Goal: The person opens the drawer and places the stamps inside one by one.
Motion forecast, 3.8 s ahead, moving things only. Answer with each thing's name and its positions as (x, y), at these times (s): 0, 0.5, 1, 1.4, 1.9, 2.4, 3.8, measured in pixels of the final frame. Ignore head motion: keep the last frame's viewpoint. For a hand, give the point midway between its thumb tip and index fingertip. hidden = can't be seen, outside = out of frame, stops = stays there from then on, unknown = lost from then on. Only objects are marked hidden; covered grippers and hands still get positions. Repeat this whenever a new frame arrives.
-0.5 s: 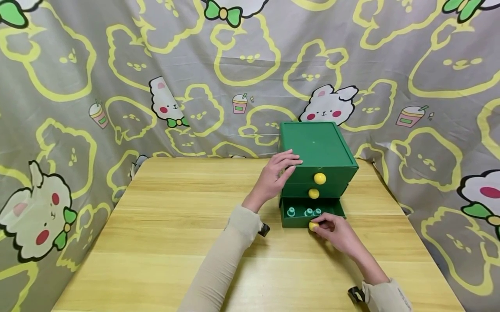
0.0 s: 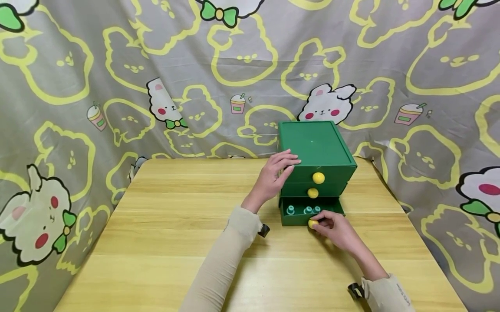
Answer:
green drawer with yellow knob: (311, 214) (312, 214) (312, 214) (312, 214) (311, 213) (310, 210) (306, 204)
right hand: (313, 225) (314, 225) (314, 225) (314, 225) (313, 222) (312, 218) (309, 208)

